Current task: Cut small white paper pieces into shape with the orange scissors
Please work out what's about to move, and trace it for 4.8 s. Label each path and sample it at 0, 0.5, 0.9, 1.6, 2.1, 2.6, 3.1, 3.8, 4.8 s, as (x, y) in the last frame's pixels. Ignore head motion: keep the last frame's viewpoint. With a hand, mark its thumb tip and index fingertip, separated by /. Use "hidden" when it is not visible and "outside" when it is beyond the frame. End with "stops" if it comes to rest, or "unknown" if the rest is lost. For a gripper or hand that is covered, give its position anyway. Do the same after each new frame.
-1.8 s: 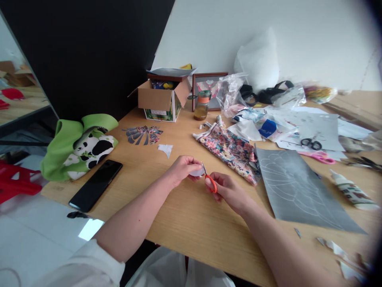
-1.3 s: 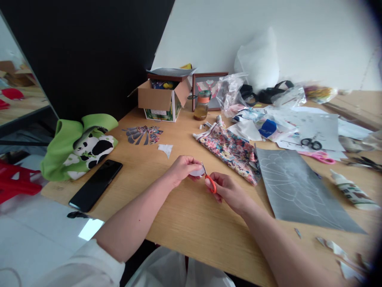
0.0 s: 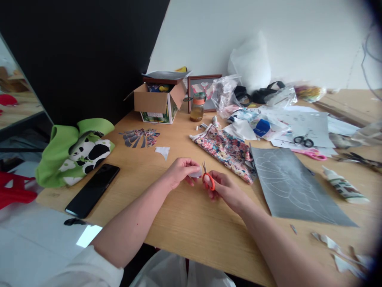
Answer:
left hand: (202, 169)/(199, 169) (200, 168)/(199, 169) (200, 168)/(199, 168) (201, 168)/(199, 168) (201, 168)/(198, 169) (202, 167)/(198, 168) (201, 169)/(199, 169) (202, 169)/(199, 169) (205, 182)/(205, 170)
right hand: (203, 178)/(207, 184) (200, 180)/(206, 187) (200, 180)/(207, 188) (200, 180)/(206, 188) (199, 183)/(208, 190) (203, 176)/(209, 185) (200, 180)/(206, 188) (200, 180)/(207, 188) (206, 175)/(210, 172)

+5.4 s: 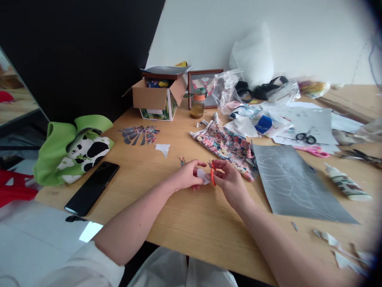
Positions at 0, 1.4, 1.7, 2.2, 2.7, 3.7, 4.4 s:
orange-handled scissors: (212, 175) (216, 171) (217, 169) (218, 169) (214, 171) (210, 174) (211, 174)
small white paper piece with floral backing: (203, 175) (207, 171) (197, 160) (203, 167) (201, 163) (194, 156) (198, 160)
left hand: (205, 183)/(207, 167) (206, 175)/(205, 172) (199, 162)/(197, 161) (194, 163)/(202, 164) (198, 164)/(199, 163) (197, 159)/(196, 158) (200, 162)/(196, 161)
right hand: (207, 175)/(213, 165) (209, 171)/(216, 163) (211, 167)/(219, 161) (211, 167)/(218, 160) (207, 170)/(214, 163) (205, 173)/(208, 170) (206, 173)/(206, 178)

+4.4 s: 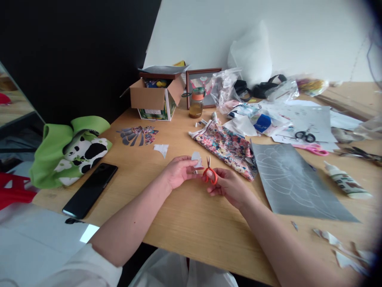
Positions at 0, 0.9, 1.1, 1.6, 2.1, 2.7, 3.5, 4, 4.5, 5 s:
orange-handled scissors: (210, 174) (205, 182) stops
right hand: (205, 173)/(205, 178) (198, 183)/(202, 188) (198, 180)/(202, 189) (199, 181)/(204, 188) (198, 181)/(204, 188) (199, 184)/(204, 189) stops

